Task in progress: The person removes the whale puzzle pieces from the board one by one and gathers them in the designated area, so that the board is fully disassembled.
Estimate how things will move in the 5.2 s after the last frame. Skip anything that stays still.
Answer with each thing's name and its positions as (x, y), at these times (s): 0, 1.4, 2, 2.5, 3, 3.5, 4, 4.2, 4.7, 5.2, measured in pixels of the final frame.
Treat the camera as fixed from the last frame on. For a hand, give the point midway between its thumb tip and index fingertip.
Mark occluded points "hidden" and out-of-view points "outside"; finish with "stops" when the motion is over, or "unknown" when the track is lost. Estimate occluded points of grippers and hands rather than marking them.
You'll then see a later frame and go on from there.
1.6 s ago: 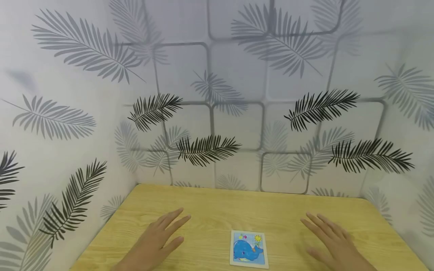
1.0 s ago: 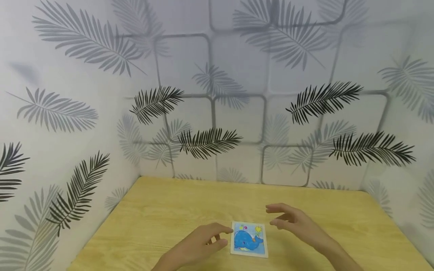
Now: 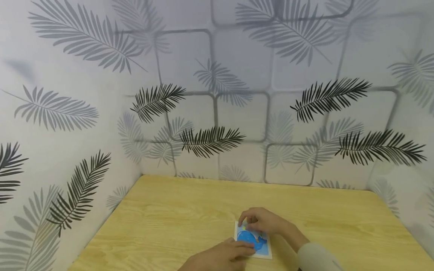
light blue corner puzzle piece with top of whale head: (241, 228) (242, 227) (243, 226) (258, 219) (284, 226) (285, 229) hidden hidden hidden hidden
right hand: (241, 219) (242, 217) (243, 218) (255, 216) (277, 216) (278, 218) (250, 219) stops

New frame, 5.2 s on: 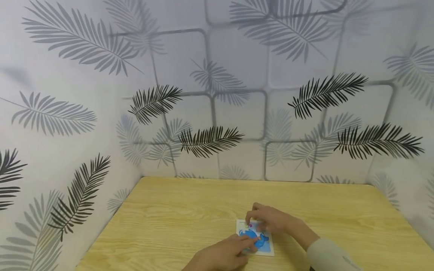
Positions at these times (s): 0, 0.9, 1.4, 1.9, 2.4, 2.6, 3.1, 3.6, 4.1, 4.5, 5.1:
edge puzzle piece with small purple fish: (253, 225) (258, 218) (275, 218) (299, 226) (298, 225) hidden hidden hidden hidden (300, 225) (300, 225)
corner puzzle piece with yellow sun: (263, 227) (263, 227) (263, 227) (263, 227) (263, 227) (263, 227) (263, 226) (263, 225) (271, 223) (301, 221) (319, 227)
right hand: (250, 219) (255, 210) (272, 209) (293, 215) (293, 217) (284, 214) (257, 218) (256, 219) (265, 211) (292, 208) (309, 216)

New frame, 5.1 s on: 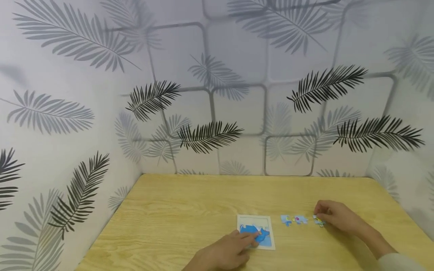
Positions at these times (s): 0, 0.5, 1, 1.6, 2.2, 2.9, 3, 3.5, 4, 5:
blue edge puzzle piece with whale forehead: (245, 229) (245, 229) (245, 229) (245, 229) (245, 229) (254, 223) (260, 220) (286, 228) (289, 232) hidden
left hand: (253, 238) (249, 238) (239, 245) stops
right hand: (308, 209) (308, 207) (294, 197) (243, 217) (242, 220) (251, 214) (258, 212) (282, 219) (282, 222) (250, 223)

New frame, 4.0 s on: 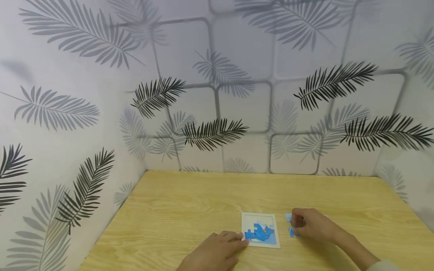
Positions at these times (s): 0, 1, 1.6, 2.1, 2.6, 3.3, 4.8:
blue center puzzle piece with whale body: (260, 230) (259, 229) (260, 227) (263, 227) (261, 226) (258, 227) (311, 233)
right hand: (287, 221) (254, 222) (255, 221) (258, 217) (255, 216) (256, 215) (301, 222)

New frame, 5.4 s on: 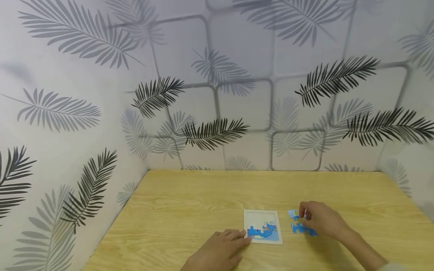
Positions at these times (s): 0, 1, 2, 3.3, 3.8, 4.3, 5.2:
edge puzzle piece with whale tail: (271, 227) (271, 227) (271, 226) (335, 231) stops
right hand: (295, 214) (307, 220) (270, 216) (324, 223) (297, 217) (257, 221) (248, 223)

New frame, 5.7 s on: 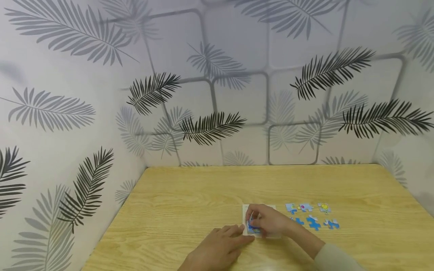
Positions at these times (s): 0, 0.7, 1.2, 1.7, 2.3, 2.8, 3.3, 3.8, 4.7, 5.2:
blue corner puzzle piece with whale mouth: (252, 225) (261, 222) (295, 234) (298, 237) stops
blue edge puzzle piece with whale belly: (261, 228) (261, 228) (261, 228) (261, 228) (261, 228) (259, 228) (259, 228) (272, 225) (319, 237) (321, 240)
right hand: (247, 215) (255, 211) (286, 220) (289, 224) (260, 219) (254, 222) (256, 221) (271, 216) (311, 227) (297, 221)

